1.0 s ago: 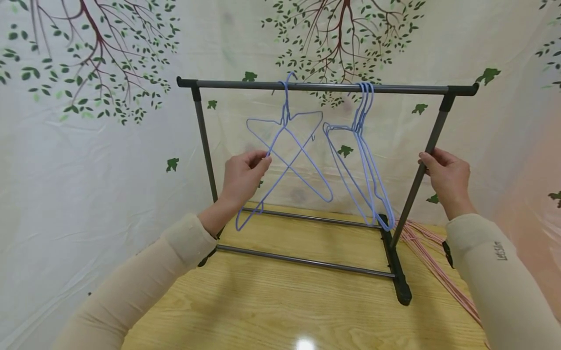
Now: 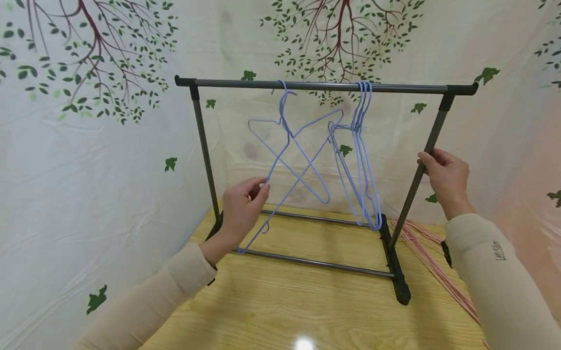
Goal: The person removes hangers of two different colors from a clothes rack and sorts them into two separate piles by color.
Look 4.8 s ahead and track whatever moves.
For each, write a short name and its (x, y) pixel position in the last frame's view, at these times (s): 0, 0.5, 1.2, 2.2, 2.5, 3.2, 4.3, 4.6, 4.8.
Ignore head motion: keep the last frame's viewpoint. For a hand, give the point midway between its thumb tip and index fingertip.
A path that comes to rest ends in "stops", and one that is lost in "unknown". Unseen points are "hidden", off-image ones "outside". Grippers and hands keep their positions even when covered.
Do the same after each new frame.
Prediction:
blue wire hanger with small hooks: (288, 169) (290, 184) (286, 199) (292, 235) (294, 243) (300, 267) (301, 304) (298, 312) (297, 317)
left hand: (271, 182) (273, 204) (263, 222) (253, 236) (257, 243) (264, 255) (267, 281) (266, 288) (264, 293)

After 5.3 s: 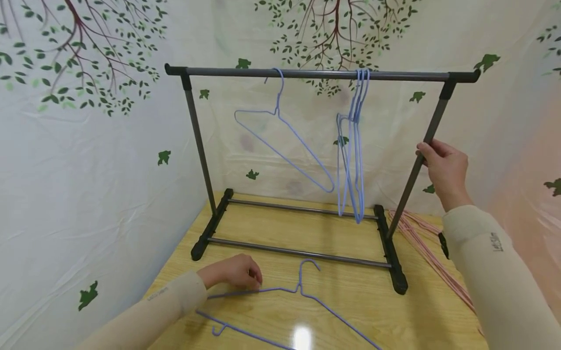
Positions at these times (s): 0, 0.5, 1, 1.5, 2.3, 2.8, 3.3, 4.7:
blue wire hanger: (281, 140) (281, 140) (281, 140) (281, 140) (282, 139) (280, 134) (272, 134) (266, 151)
left hand: (261, 285) (268, 240) (266, 155) (284, 126) (288, 127) (284, 125) (277, 124) (249, 155)

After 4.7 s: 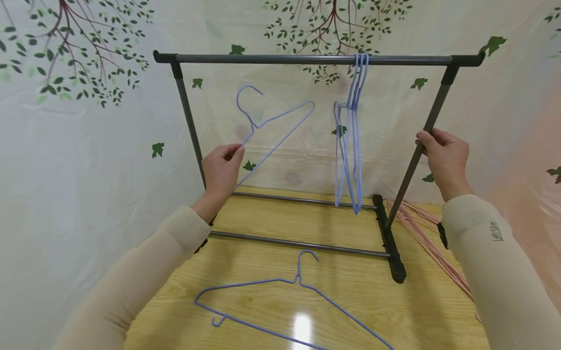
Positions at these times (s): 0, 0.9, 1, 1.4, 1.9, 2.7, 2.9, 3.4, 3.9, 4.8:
blue wire hanger: (260, 143) (269, 196) (270, 200) (280, 218) (288, 251) (293, 290) (293, 292) (292, 302) (289, 305) (287, 305)
left hand: (244, 147) (249, 191) (252, 195) (261, 210) (269, 234) (274, 267) (274, 270) (274, 277) (273, 275) (293, 203)

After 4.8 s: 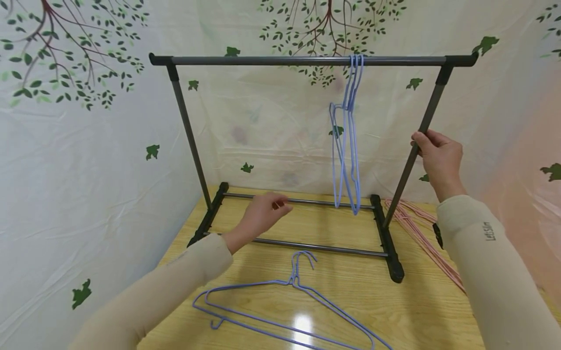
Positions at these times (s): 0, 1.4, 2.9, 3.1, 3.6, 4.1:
blue wire hanger: hidden (341, 146) (316, 136) (312, 136) (297, 136) (281, 135)
left hand: (293, 204) (349, 134) (320, 131) (315, 131) (300, 130) (280, 130)

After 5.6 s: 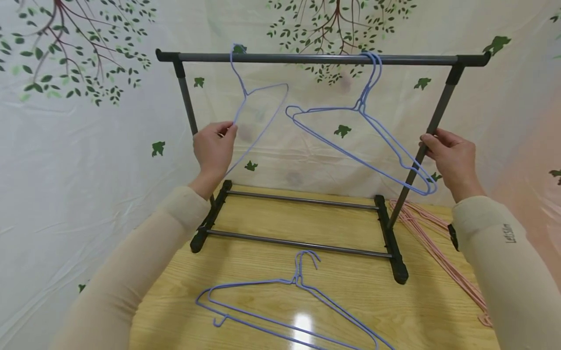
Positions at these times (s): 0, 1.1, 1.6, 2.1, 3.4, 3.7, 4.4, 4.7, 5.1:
blue wire hanger: (251, 124) (218, 137) (225, 166) (251, 194) (299, 287) (298, 296) (295, 307) stops
left hand: (236, 123) (198, 139) (206, 168) (228, 191) (271, 261) (272, 272) (273, 279) (272, 281) (274, 261)

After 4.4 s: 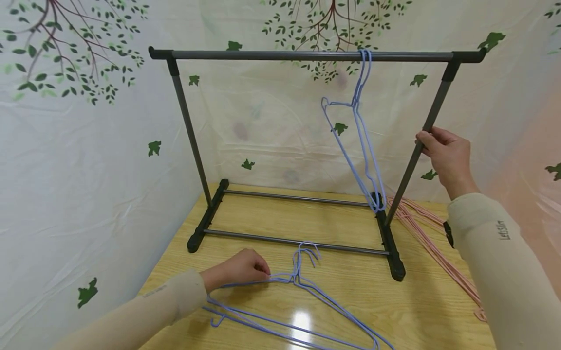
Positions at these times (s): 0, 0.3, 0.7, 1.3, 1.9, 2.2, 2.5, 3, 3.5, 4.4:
blue wire hanger with notched shoulders: (352, 141) (352, 141) (352, 141) (352, 141) (352, 141) (352, 141) (352, 141) (352, 141) (352, 147) (327, 151)
left hand: (270, 278) (269, 280) (272, 260) (287, 221) (319, 164) (340, 143) (355, 135) (367, 137) (371, 150) (334, 151)

